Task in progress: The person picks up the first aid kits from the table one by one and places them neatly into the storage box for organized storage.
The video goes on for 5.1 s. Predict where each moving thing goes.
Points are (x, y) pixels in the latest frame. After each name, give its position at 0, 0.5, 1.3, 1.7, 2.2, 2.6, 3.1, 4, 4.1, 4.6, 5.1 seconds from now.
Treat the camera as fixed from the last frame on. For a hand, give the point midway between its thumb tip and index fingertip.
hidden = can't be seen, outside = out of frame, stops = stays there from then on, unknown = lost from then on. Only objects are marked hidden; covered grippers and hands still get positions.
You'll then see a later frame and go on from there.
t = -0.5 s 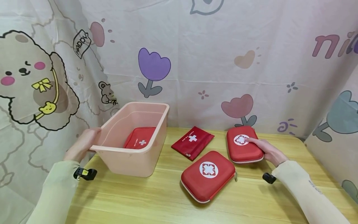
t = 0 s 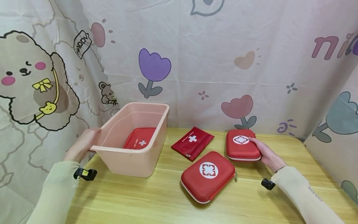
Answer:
red hard-shell first aid case: (243, 144) (241, 142) (241, 134) (239, 129) (238, 123) (237, 120) (234, 115) (224, 113) (223, 113) (215, 113) (207, 114)
right hand: (246, 140) (246, 138) (247, 129) (245, 123) (245, 117) (244, 113) (241, 108) (230, 106) (229, 106) (221, 106) (213, 107)

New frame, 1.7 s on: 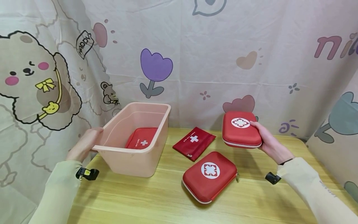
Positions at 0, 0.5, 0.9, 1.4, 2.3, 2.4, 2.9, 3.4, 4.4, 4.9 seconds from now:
red hard-shell first aid case: (241, 129) (240, 123) (239, 120) (236, 116) (226, 113) (224, 113) (217, 113) (208, 114) (194, 113) (187, 114)
right hand: (247, 124) (247, 117) (246, 113) (243, 108) (232, 106) (231, 106) (223, 106) (215, 107) (201, 106) (192, 107)

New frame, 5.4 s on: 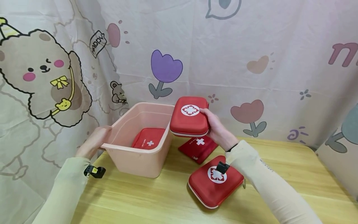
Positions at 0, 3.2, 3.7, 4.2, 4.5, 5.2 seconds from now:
red hard-shell first aid case: (190, 116) (148, 115) (144, 119) (142, 121) (144, 123) (144, 125)
right hand: (196, 110) (152, 107) (147, 110) (143, 112) stops

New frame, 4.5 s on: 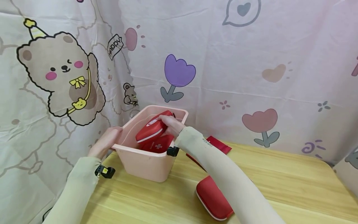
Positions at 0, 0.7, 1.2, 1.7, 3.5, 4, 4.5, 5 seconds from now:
red hard-shell first aid case: (154, 126) (154, 129) (160, 138) stops
right hand: (156, 118) (154, 118) (159, 119) (154, 122) (200, 132) (217, 140) (226, 156) (223, 171)

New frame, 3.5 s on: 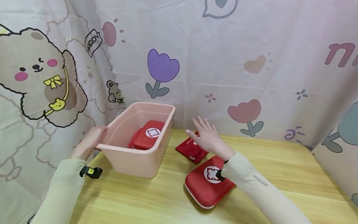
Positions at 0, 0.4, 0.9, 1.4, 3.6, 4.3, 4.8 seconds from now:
red hard-shell first aid case: (212, 181) (212, 181) (212, 181) (212, 181) (216, 184) (219, 185) (219, 184)
right hand: (186, 126) (204, 132) (212, 147) (211, 162) (209, 165) (208, 166) (217, 162)

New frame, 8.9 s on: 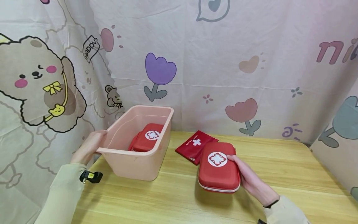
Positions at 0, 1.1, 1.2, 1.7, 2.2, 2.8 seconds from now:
red hard-shell first aid case: (219, 166) (214, 147) (214, 144) (209, 136) (204, 131) (198, 128)
right hand: (223, 159) (222, 139) (221, 136) (217, 127) (212, 122) (205, 120)

